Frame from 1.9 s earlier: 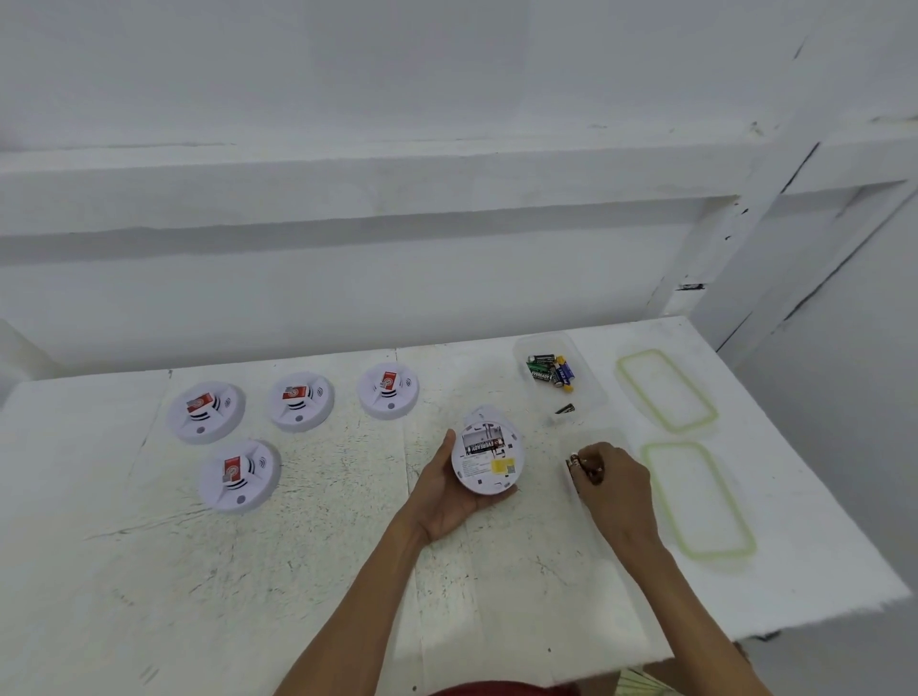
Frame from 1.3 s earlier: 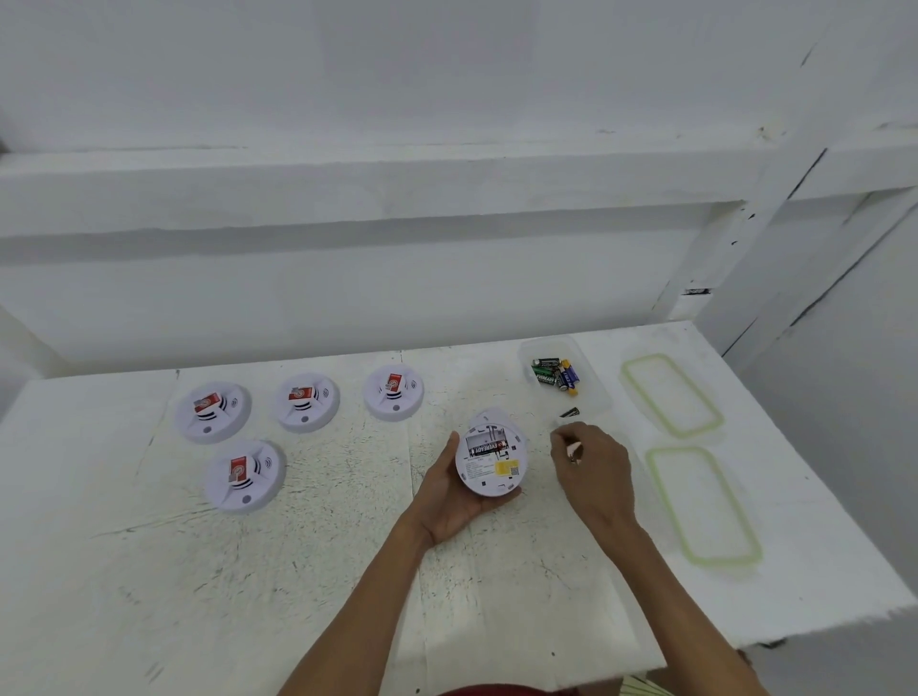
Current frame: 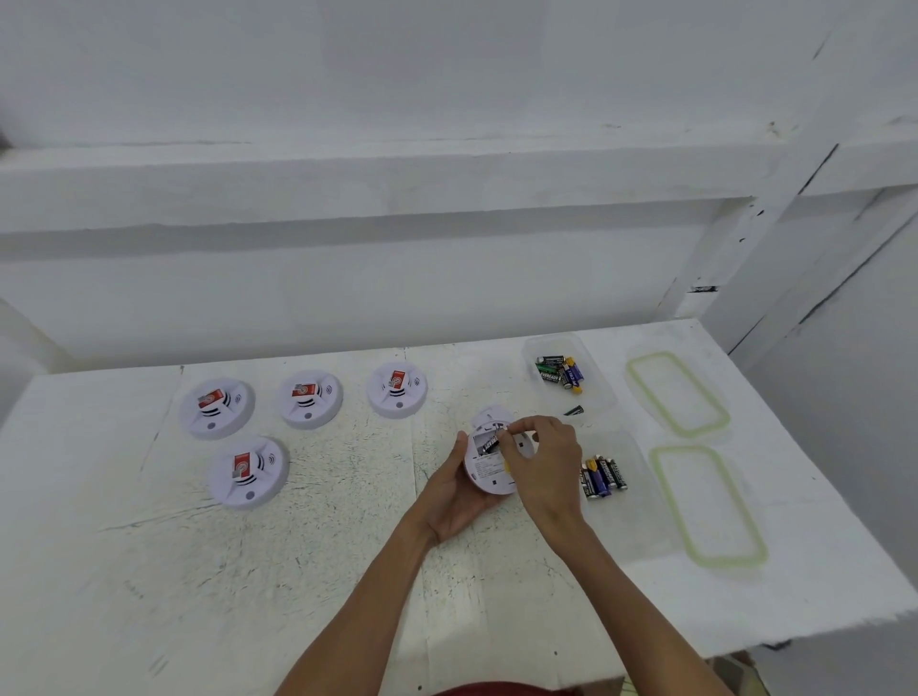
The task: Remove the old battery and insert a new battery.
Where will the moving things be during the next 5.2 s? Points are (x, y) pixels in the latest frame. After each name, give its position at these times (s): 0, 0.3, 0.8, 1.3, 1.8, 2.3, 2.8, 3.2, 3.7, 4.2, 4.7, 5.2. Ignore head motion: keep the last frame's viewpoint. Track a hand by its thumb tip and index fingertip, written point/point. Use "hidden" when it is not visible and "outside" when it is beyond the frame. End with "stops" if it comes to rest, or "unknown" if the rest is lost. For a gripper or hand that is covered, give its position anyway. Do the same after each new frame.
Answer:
round white smoke detector: (495, 459) (492, 457) (496, 457) (495, 455) (494, 454) (493, 454) (493, 453) (488, 443) (482, 443) (482, 446) (484, 454) (483, 453)
black AA battery: (489, 445) (500, 436) (602, 457) (606, 457) hidden hidden hidden hidden hidden hidden hidden hidden
dark AA battery: (574, 410) (574, 410) (574, 410) (574, 410) (574, 410) (560, 407) (562, 360) (494, 416) (477, 436) stops
left hand: (467, 434)/(500, 437) (467, 433)/(498, 436) (465, 433)/(498, 439) (461, 436)/(497, 438) (458, 435)/(494, 437) (459, 433)/(494, 436) (460, 430)/(495, 434) (458, 434)/(491, 434) (457, 437)/(485, 433) (461, 439)/(489, 439) (488, 444)/(485, 433) (483, 434)/(483, 427)
right hand: (502, 434)/(510, 432) (505, 435)/(511, 424) (597, 462)/(599, 455) (596, 455)/(592, 452) (586, 400)/(571, 392) (566, 410)/(568, 404) (553, 371)/(554, 355) (492, 414)/(497, 402) (487, 435)/(498, 422) (482, 453)/(498, 432) (539, 382)/(531, 378) (562, 383)/(555, 382)

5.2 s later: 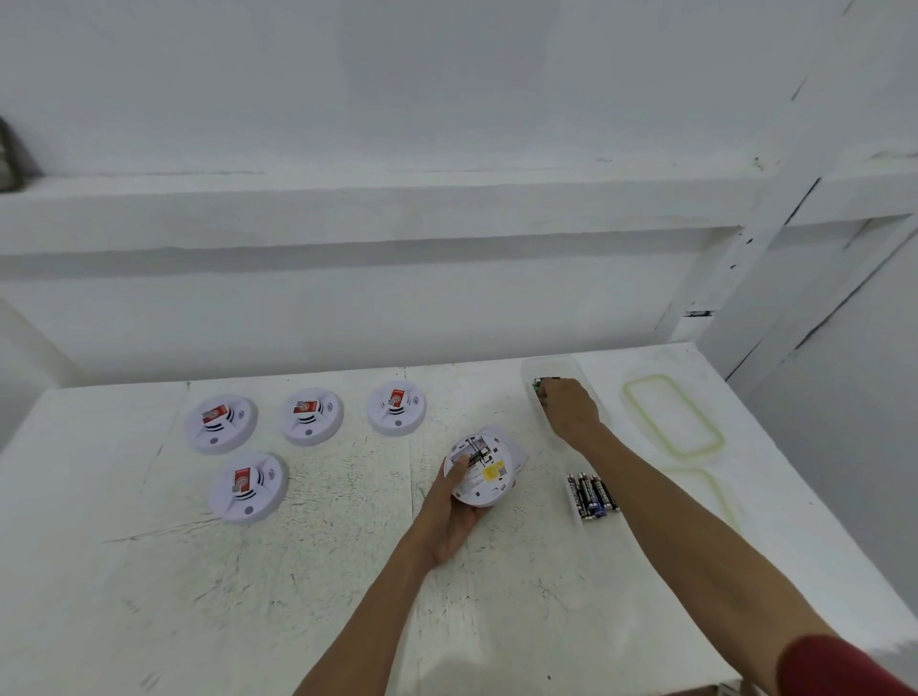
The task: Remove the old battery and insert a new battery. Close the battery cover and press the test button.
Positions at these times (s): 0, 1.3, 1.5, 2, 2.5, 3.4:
round white smoke detector: (479, 471) (470, 477) (470, 478) (471, 478) (456, 469) (449, 471)
dark AA battery: (469, 456) (467, 459) (469, 462) (471, 462) (454, 457) (442, 457)
dark AA battery: (542, 386) (475, 452) (472, 456) (475, 456) (456, 449) hidden
white round battery cover plate: (506, 446) hidden hidden hidden (494, 443) (457, 439)
left hand: (479, 452)/(480, 446) (439, 446)/(484, 452) (440, 449)/(487, 452) (442, 450)/(485, 454) (424, 448)/(466, 445) (415, 447)/(465, 445)
right hand: (559, 403)/(552, 403) (469, 459)/(450, 442) (474, 501)/(450, 440) (491, 512)/(457, 440) (500, 450)/(504, 414) (459, 459)/(463, 415)

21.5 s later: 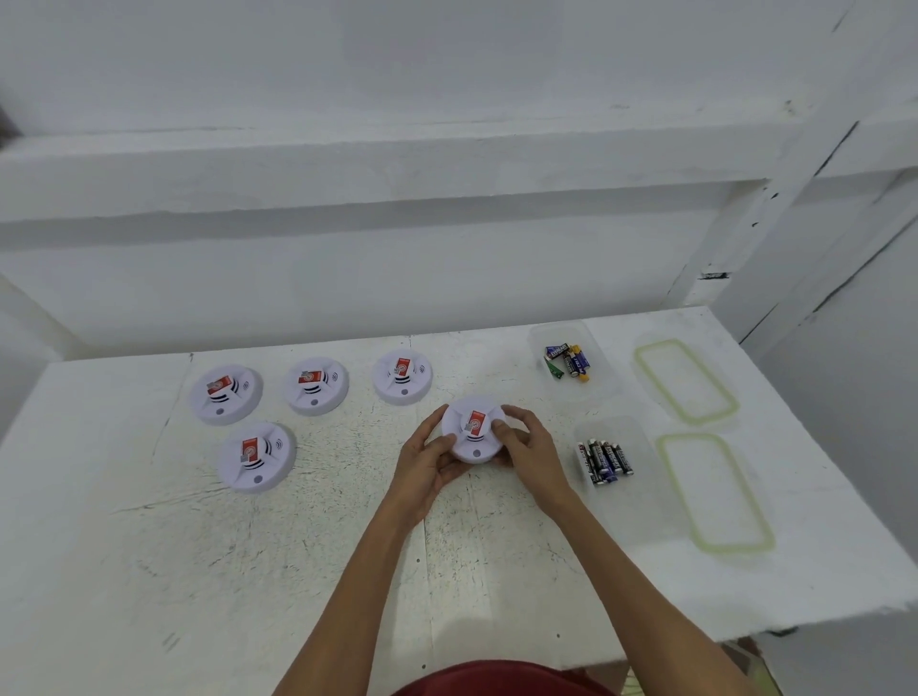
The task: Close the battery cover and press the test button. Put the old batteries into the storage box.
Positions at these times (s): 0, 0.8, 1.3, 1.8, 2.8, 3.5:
round white smoke detector: (475, 429) (387, 437) stops
small clear lid with green rim: (686, 380) (686, 380) (686, 380) (686, 380) (680, 351) (569, 353)
right hand: (497, 422)/(500, 408) (407, 462)/(406, 416) (430, 438)/(429, 416) (606, 368)/(595, 363) (696, 363)/(711, 353) (549, 396)/(561, 353)

